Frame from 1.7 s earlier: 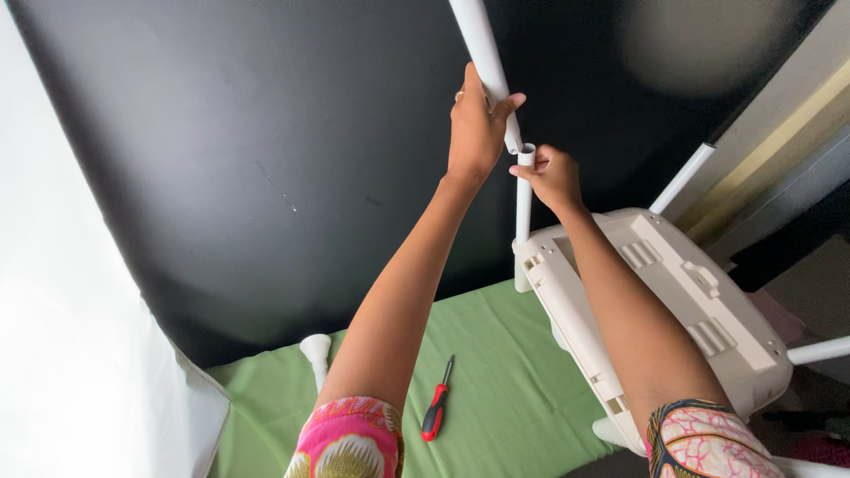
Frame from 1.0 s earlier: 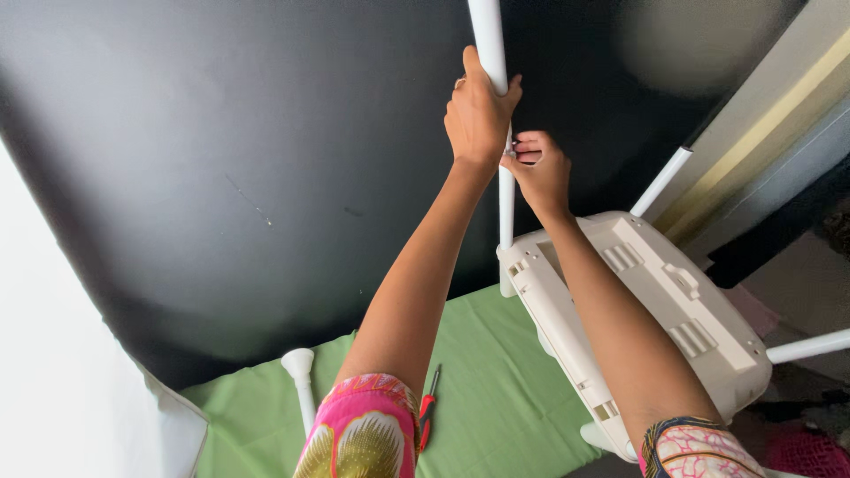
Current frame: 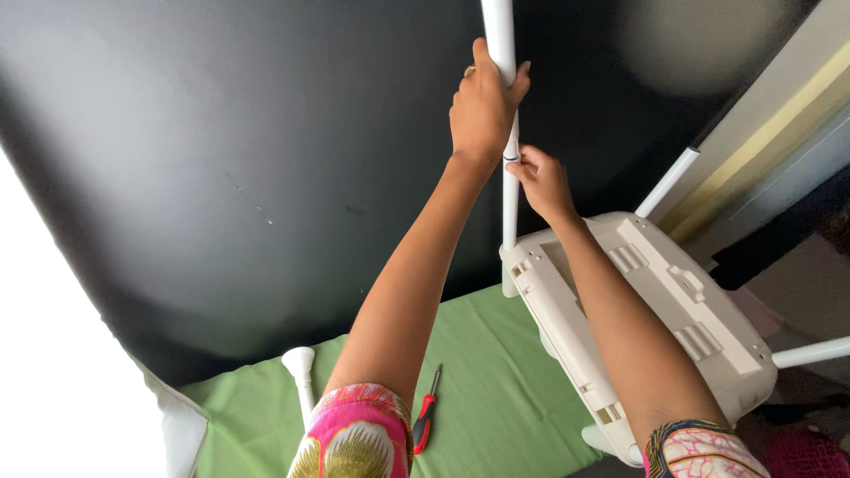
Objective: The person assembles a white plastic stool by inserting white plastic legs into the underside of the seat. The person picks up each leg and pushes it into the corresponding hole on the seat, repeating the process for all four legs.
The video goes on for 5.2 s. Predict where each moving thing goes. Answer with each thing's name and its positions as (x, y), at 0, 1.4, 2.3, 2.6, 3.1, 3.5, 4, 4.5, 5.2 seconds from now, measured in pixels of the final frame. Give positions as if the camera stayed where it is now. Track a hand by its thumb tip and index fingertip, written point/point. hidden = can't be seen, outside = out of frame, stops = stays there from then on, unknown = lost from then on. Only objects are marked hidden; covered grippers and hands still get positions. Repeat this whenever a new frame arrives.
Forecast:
white stool leg with flared foot: (499, 35) (521, 33) (517, 37) (513, 35) (515, 40) (514, 47) (517, 39) (514, 164) (514, 164)
white stool leg with flared foot: (307, 402) (307, 402) (307, 402) (307, 402) (307, 402) (307, 402) (307, 402) (307, 402) (348, 435)
left hand: (528, 65)/(488, 57) (538, 81)/(506, 47) (533, 87)/(503, 44) (532, 83)/(500, 43) (531, 95)/(496, 50) (531, 104)/(501, 54) (531, 109)/(512, 48) (420, 222)/(412, 210) (355, 392)/(340, 394)
right hand: (503, 167)/(506, 150) (520, 154)/(505, 147) (519, 162)/(503, 154) (520, 157)/(507, 148) (519, 156)/(504, 155) (500, 205)/(492, 189) (503, 204)/(499, 193) (506, 222)/(531, 182) (469, 383)/(466, 352)

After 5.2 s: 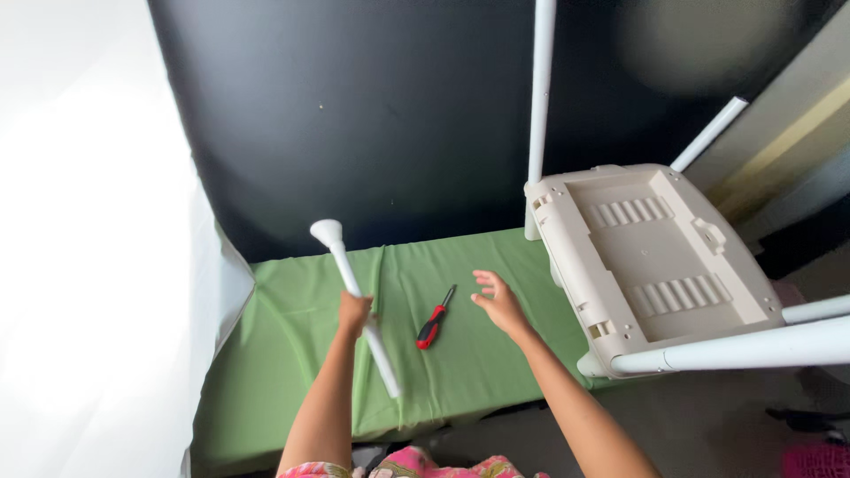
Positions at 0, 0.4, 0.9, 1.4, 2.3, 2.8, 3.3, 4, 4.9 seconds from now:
white stool leg with flared foot: (359, 308) (400, 298) (489, 395) outside outside outside outside outside (805, 74)
left hand: (373, 295)/(360, 295) (395, 263)/(381, 261) (441, 326)/(429, 324) (549, 412)/(521, 401) outside/(831, 477) outside outside (800, 237)/(828, 227) (716, 126)/(707, 115)
right hand: (472, 299)/(474, 274) (460, 362)/(450, 353) (520, 434)/(500, 425) outside outside outside outside (806, 233)/(792, 245) (706, 147)/(690, 143)

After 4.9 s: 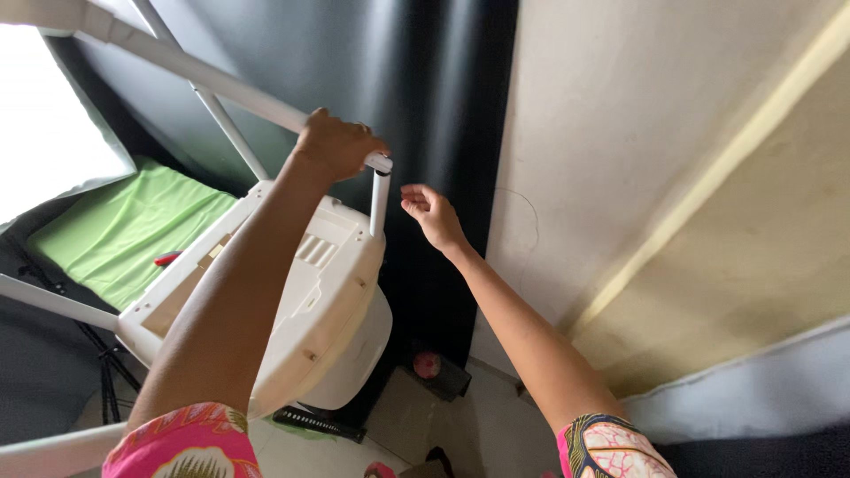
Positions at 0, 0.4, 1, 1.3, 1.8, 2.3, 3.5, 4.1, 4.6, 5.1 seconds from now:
white stool leg with flared foot: (212, 80) (293, 66) (369, 59) (366, 62) (393, 55) (408, 57) (406, 60) (401, 89) stops
left hand: (364, 166)/(381, 154) (358, 177)/(371, 172) (374, 185)/(377, 178) (380, 177)/(378, 172) (432, 82)/(414, 95) (421, 101)/(411, 121) (411, 161)/(377, 126) (325, 282)/(307, 264) (335, 311)/(332, 284) (292, 388)/(302, 372)
right hand: (401, 201)/(401, 191) (370, 194)/(371, 167) (376, 191)/(368, 194) (389, 186)/(374, 186) (396, 196)/(379, 187) (382, 217)/(375, 205) (388, 229)/(387, 199) (429, 279)/(428, 255) (434, 330)/(442, 303) (415, 404)/(429, 374)

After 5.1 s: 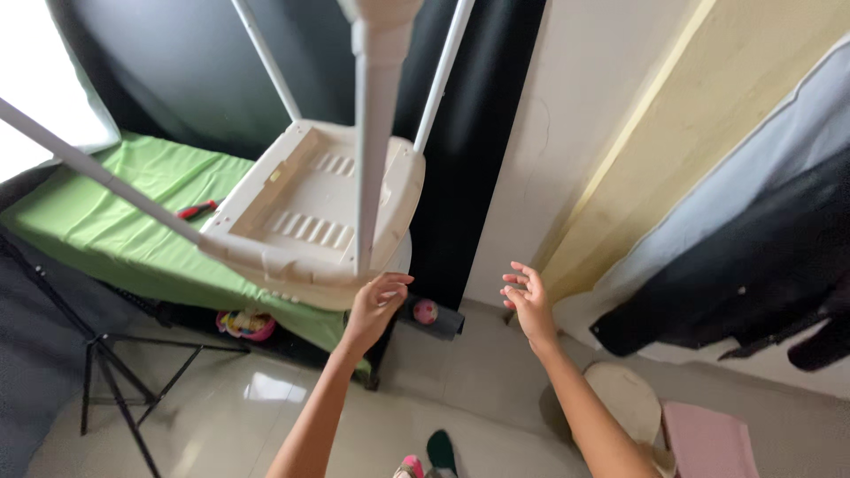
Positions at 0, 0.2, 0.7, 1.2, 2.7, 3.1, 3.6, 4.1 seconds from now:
left hand: (403, 293)/(408, 280) (350, 304)/(354, 292) (291, 285)/(276, 238) (285, 285)/(283, 237) (247, 276)/(235, 237) stops
right hand: (508, 289)/(511, 266) (485, 313)/(489, 288) (390, 295)/(407, 267) (376, 292)/(406, 259) (439, 339)/(453, 317) stops

